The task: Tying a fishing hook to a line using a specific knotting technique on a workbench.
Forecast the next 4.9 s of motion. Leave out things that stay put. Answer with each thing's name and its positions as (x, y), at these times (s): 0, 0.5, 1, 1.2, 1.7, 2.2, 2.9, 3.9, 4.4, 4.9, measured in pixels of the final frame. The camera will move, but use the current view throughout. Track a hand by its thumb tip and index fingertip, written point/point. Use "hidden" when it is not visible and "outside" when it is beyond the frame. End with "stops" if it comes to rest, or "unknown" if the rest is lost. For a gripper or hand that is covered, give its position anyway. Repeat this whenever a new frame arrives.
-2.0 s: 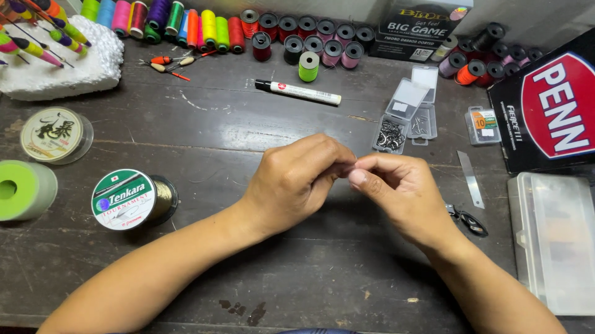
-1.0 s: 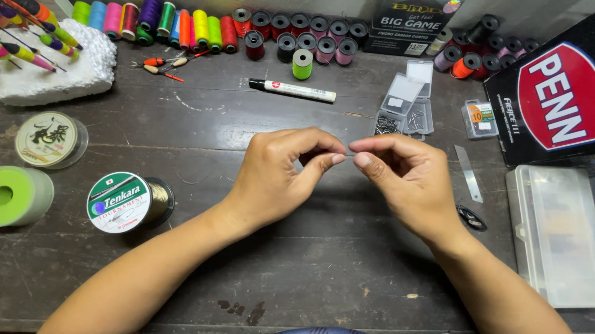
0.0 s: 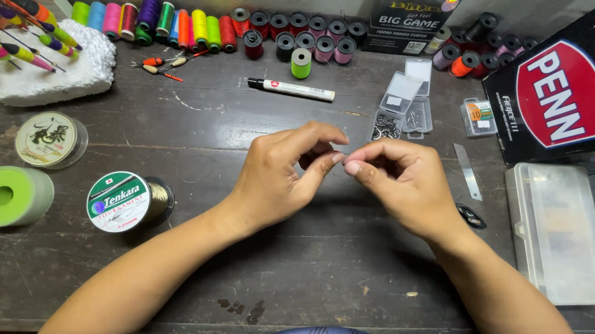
left hand: (335, 153)/(339, 152) (335, 153)/(337, 156) (338, 154)/(337, 157) (337, 156)/(337, 158) (342, 161)/(345, 160) (337, 155)/(334, 162) (335, 154)/(343, 161) (339, 156)/(338, 165) (346, 163)/(350, 164) (341, 158)/(341, 160)
right hand: (350, 164)/(349, 164) (356, 158)/(356, 147) (349, 157)/(350, 154) (348, 163)/(349, 162) (359, 161)/(359, 166) (346, 165)/(349, 146) (355, 164)/(357, 149) (354, 167)/(355, 171) (357, 158)/(357, 150) (350, 161)/(349, 159)

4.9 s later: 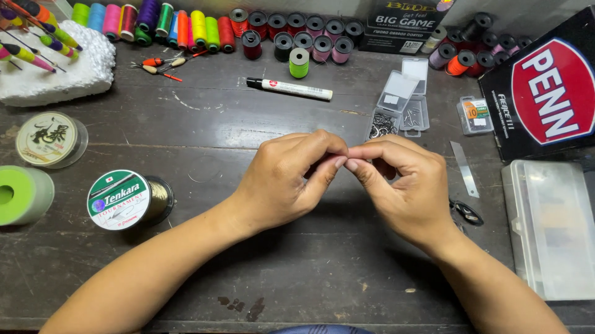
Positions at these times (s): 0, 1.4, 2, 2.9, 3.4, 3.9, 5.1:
right hand: (349, 160)/(348, 157) (355, 154)/(354, 151) (364, 159)/(363, 167) (349, 165)/(347, 166) (359, 159)/(355, 166) (351, 157)/(353, 155) (359, 159)/(351, 169)

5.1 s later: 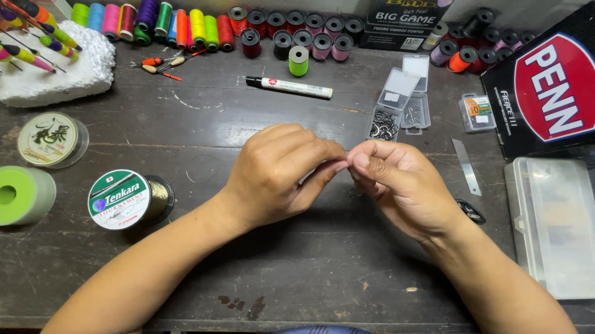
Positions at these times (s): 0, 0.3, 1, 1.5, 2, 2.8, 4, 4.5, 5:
left hand: (345, 160)/(338, 158) (340, 156)/(336, 155) (347, 158)/(340, 156) (339, 153)/(340, 157) (337, 162)/(341, 146) (339, 156)/(335, 161) (342, 155)/(340, 162) (344, 161)/(344, 166) (345, 166)/(344, 171)
right hand: (357, 158)/(350, 168) (356, 158)/(348, 160) (355, 156)/(351, 163) (354, 157)/(352, 166) (355, 157)/(351, 161) (349, 158)/(350, 160) (345, 163)/(345, 156) (337, 167)/(343, 187) (359, 144)/(355, 146)

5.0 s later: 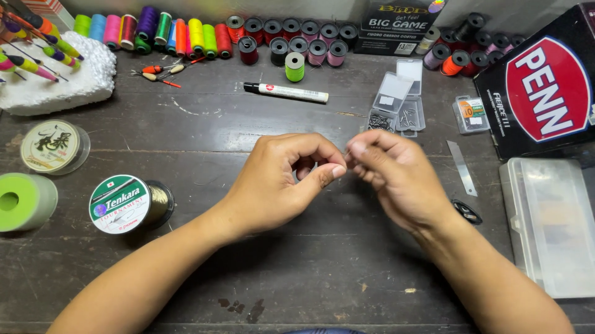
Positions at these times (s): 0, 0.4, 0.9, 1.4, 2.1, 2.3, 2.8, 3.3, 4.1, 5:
thin clear fishing line: (348, 161) (366, 148) (372, 149) (347, 172) (341, 174) (341, 170) (341, 169) (363, 171) (368, 171) (339, 168)
small dark fishing hook: hidden (325, 205) (320, 206) (321, 206) hidden hidden hidden (320, 213) (317, 214) (315, 205)
left hand: (340, 168)/(339, 173) (339, 176)/(337, 183) (332, 185)/(330, 193) (337, 178)/(335, 186) (336, 170)/(335, 177) (337, 170)/(336, 177) (337, 169)/(335, 175) (338, 201)/(336, 206) (335, 204)/(332, 209) (334, 169)/(331, 177)
right hand: (355, 147)/(351, 149) (410, 111)/(410, 116) (436, 98)/(437, 104) (358, 162)/(361, 166) (342, 175)/(347, 175) (342, 171)/(349, 172) (343, 169)/(348, 170) (392, 132)/(393, 138) (403, 126)/(405, 131) (344, 164)/(350, 167)

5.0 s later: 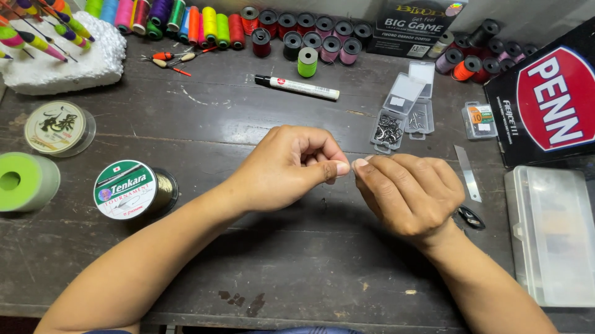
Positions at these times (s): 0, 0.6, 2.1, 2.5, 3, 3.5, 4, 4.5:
thin clear fishing line: (351, 166) (350, 166) (348, 173) (353, 172) (408, 158) (415, 161) (401, 166) (404, 167)
left hand: (345, 167)/(342, 174) (340, 166)/(339, 172) (340, 176)/(341, 179) (339, 169)/(340, 173) (348, 170)/(344, 179) (349, 172)/(345, 180) (351, 177)/(351, 183) (340, 164)/(340, 167)
right hand: (358, 162)/(363, 165) (355, 162)/(360, 169) (345, 178)/(340, 187) (364, 176)/(366, 178) (543, 111)/(538, 112) (579, 113)/(553, 118) (537, 92)/(533, 83) (558, 186)/(553, 173)

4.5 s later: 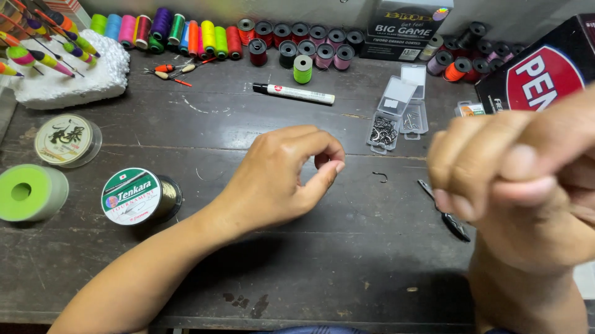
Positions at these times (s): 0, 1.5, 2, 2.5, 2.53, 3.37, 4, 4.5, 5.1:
thin clear fishing line: (390, 164) (344, 157) (349, 161) (350, 163) (350, 163) (348, 158) (354, 156) (357, 161) (357, 162)
left hand: (333, 165)/(334, 167) (341, 164)/(340, 169) (346, 168)/(344, 171) (346, 172)/(342, 176) (346, 173)/(343, 176) (340, 163)/(343, 166) (350, 159)/(351, 148) (355, 157)/(353, 157) (353, 155)/(354, 156)
right hand: (522, 173)/(518, 162) (349, 160)/(343, 146) (354, 158)/(353, 160) (356, 161)/(355, 159) (356, 161)/(355, 159) (355, 162)/(354, 158) (355, 156)/(355, 162) (358, 162)/(358, 171) (360, 170)/(358, 181)

